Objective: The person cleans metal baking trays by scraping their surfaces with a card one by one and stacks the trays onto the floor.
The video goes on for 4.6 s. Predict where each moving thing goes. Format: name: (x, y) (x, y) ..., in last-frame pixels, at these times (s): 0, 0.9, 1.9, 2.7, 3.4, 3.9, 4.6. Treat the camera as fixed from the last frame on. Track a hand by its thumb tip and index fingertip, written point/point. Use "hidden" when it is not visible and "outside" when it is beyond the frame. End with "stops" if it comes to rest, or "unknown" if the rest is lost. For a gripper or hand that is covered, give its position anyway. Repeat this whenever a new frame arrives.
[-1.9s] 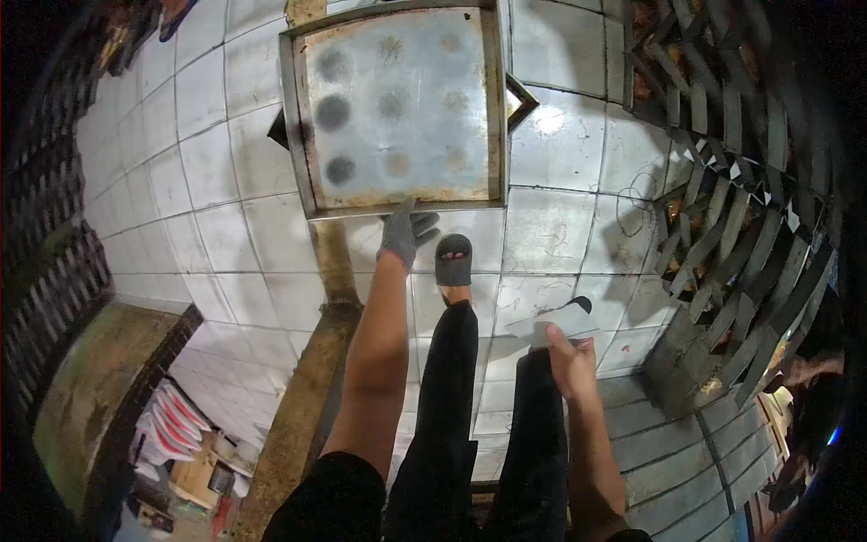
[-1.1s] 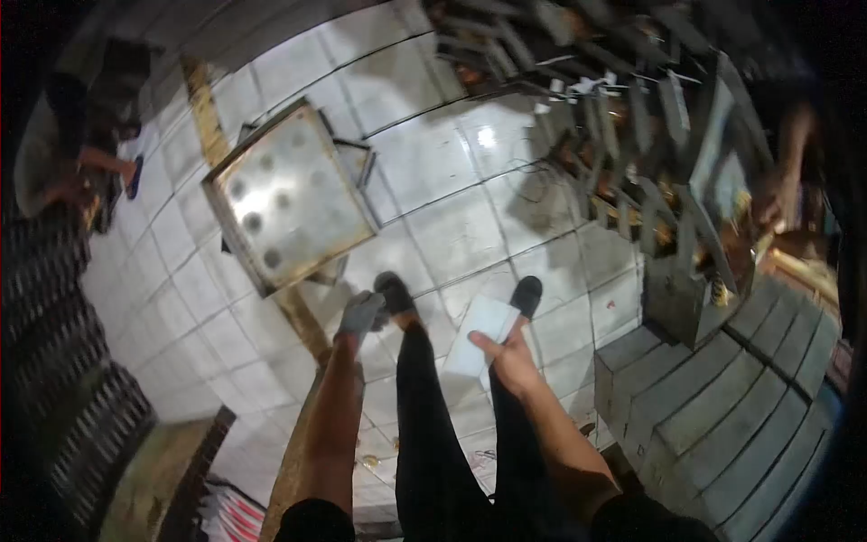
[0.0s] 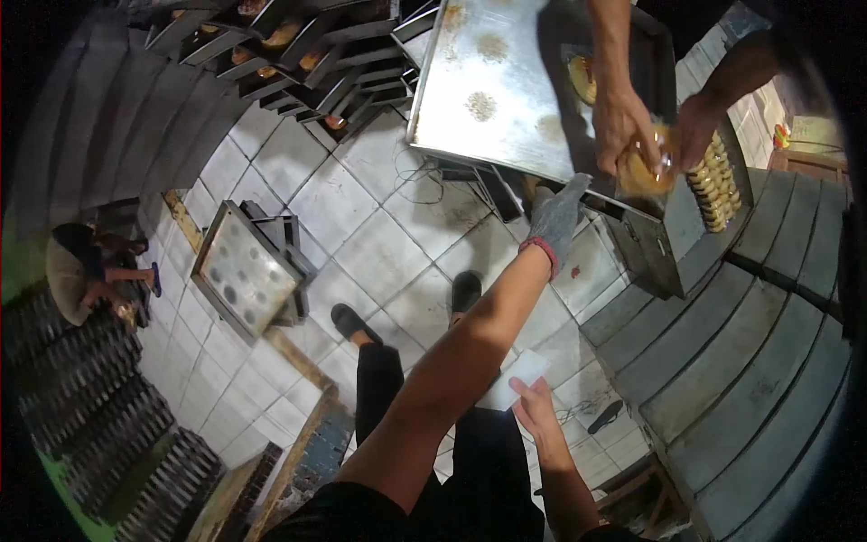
white scraper card: (515, 381) (478, 474) (333, 298) (361, 284) (353, 236) (359, 276) (363, 339)
square metal baking tray: (535, 88) (401, 195) (301, 290) (314, 278) (306, 273) (323, 275) (320, 275)
left hand: (584, 178)/(573, 183) (350, 313)/(371, 297) (331, 335)/(322, 324) (334, 339)/(321, 330) (332, 336)/(317, 322) (330, 336)/(324, 335) (334, 330)/(329, 325)
right hand: (513, 382)/(516, 363) (482, 492)/(471, 485) (342, 306)/(340, 298) (359, 288)/(362, 281) (355, 242)/(356, 236) (359, 281)/(359, 276) (356, 345)/(360, 339)

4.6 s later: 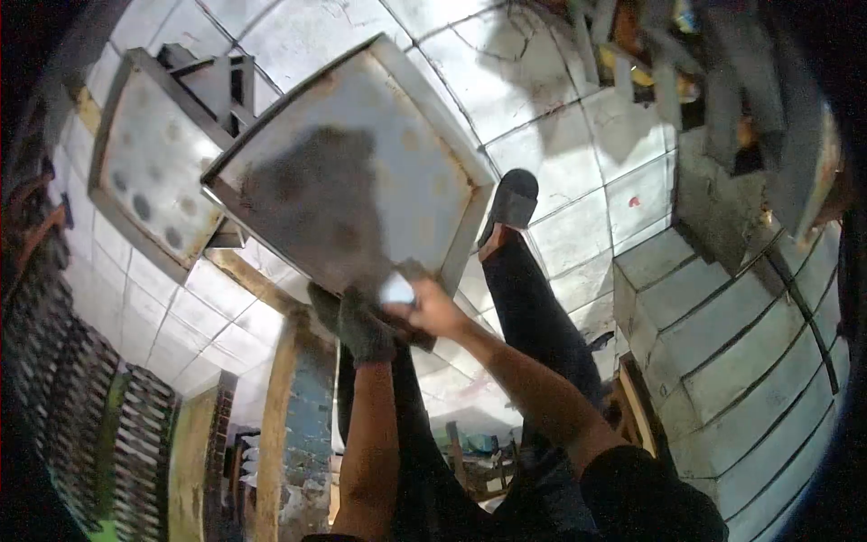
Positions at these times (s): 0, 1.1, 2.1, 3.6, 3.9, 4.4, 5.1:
white scraper card: (397, 290) (256, 380) (264, 373) (756, 393) (754, 501) (342, 288) (378, 163)
square metal baking tray: (352, 183) (122, 369) (153, 172) stops
square metal baking tray: hidden hidden hidden hidden (792, 132) (320, 210) (330, 188)
left hand: (349, 287)/(331, 271) outside/(148, 519) (149, 277)/(143, 270) unknown
right hand: (389, 306)/(388, 287) (235, 404)/(250, 357) (251, 375)/(261, 356) (755, 399)/(753, 375) (747, 516)/(755, 486) (356, 295)/(349, 275) (385, 191)/(388, 177)

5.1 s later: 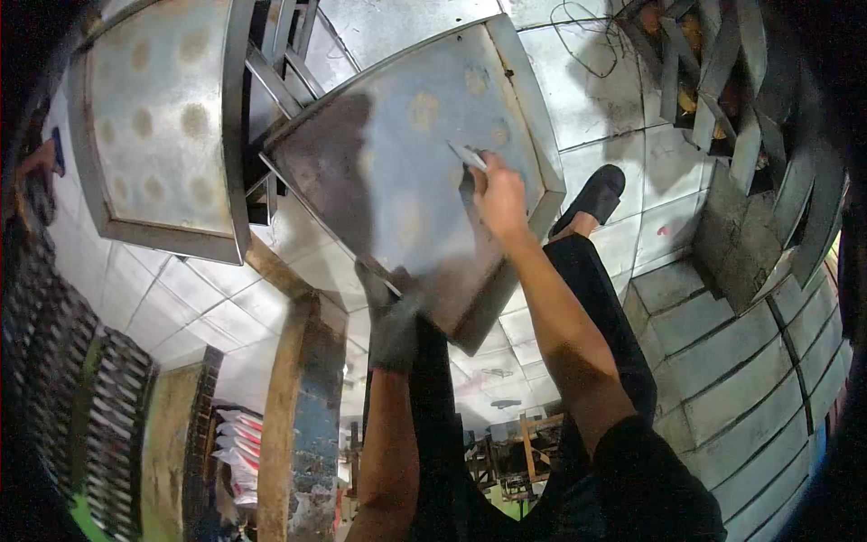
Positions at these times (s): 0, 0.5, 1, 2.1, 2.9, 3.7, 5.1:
white scraper card: (467, 156) (491, 157) (432, 93) (474, 237) (488, 307) hidden outside
square metal baking tray: (417, 176) (418, 167) (411, 168) (440, 157) (462, 185) hidden (127, 144)
left hand: (421, 300)/(374, 261) (415, 302)/(370, 265) (413, 296)/(380, 263) (399, 282)/(396, 261) (449, 319)/(402, 290) unknown
right hand: (472, 189)/(476, 173) (487, 169)/(489, 162) (428, 119)/(425, 104) (500, 245)/(486, 224) (485, 332)/(475, 307) unknown

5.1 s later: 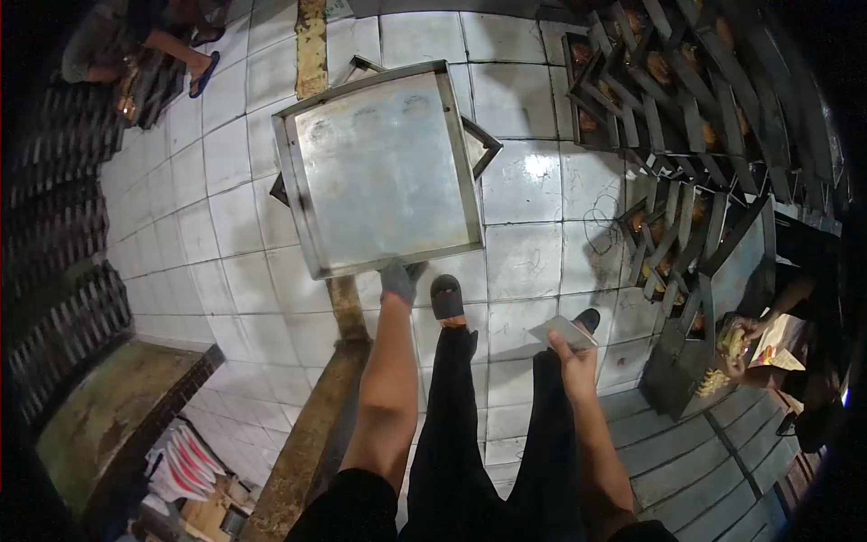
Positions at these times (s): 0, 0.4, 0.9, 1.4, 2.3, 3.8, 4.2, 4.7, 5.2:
white scraper card: (561, 335) (604, 358) (730, 413) (708, 417) (527, 281) (563, 286) (590, 320) (572, 322) (522, 327)
square metal baking tray: (741, 264) (741, 264) (746, 284) (692, 295) (522, 274) (539, 273) (591, 286) (734, 306) (441, 290)
left hand: (396, 254)/(407, 250) (499, 282)/(505, 286) (726, 343)/(717, 336) (653, 363)/(648, 349) (497, 324)/(482, 306) (507, 319)/(490, 309) (574, 346)/(554, 331) (684, 453)/(676, 454) (405, 473)/(327, 433)
right hand: (554, 333)/(556, 331) (600, 361)/(600, 351) (732, 412)/(731, 408) (708, 418)/(704, 408) (520, 301)/(521, 292) (558, 294)/(561, 291) (588, 329)/(585, 321) (651, 304)/(646, 286) (524, 340)/(522, 322)

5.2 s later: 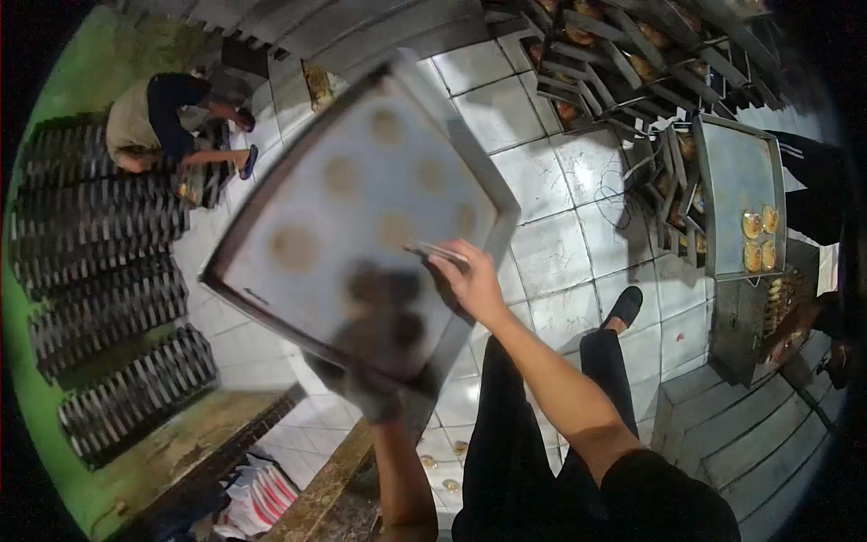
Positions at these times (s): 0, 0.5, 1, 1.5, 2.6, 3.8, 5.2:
white scraper card: (439, 252) (496, 295) (477, 292) (506, 305) (731, 350) (535, 273) (582, 276)
square metal baking tray: (363, 228) (376, 197) (392, 200) (387, 200) (377, 203) stops
square metal baking tray: (741, 198) (741, 198) (741, 198) (741, 198) (737, 206) (532, 259) (543, 252)
left hand: (356, 351)/(318, 331) (334, 254)/(333, 246) (360, 268)/(347, 265) (365, 270)/(351, 269) (716, 203)/(709, 208) (527, 314)/(504, 300) (527, 298)/(506, 294)
right hand: (441, 260)/(440, 250) (483, 296)/(488, 295) (466, 296)/(470, 297) (497, 305)/(501, 301) (729, 347)/(727, 344) (540, 288)/(538, 281) (583, 281)/(587, 278)

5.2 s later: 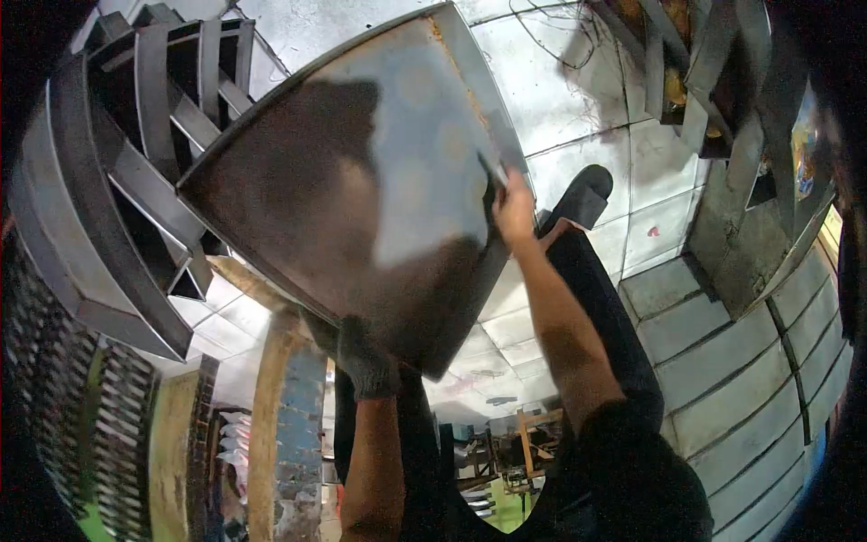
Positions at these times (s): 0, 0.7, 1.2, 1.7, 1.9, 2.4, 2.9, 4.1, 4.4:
white scraper card: (493, 171) (666, 536) hidden hidden hidden hidden hidden hidden hidden
square metal baking tray: (363, 190) hidden hidden (44, 400) hidden (39, 283) (44, 261) stops
square metal baking tray: (805, 156) (805, 156) (805, 156) (805, 156) (805, 156) (805, 156) (805, 156) (809, 106) hidden
right hand: (498, 180)/(504, 173) outside/(620, 530) outside unknown

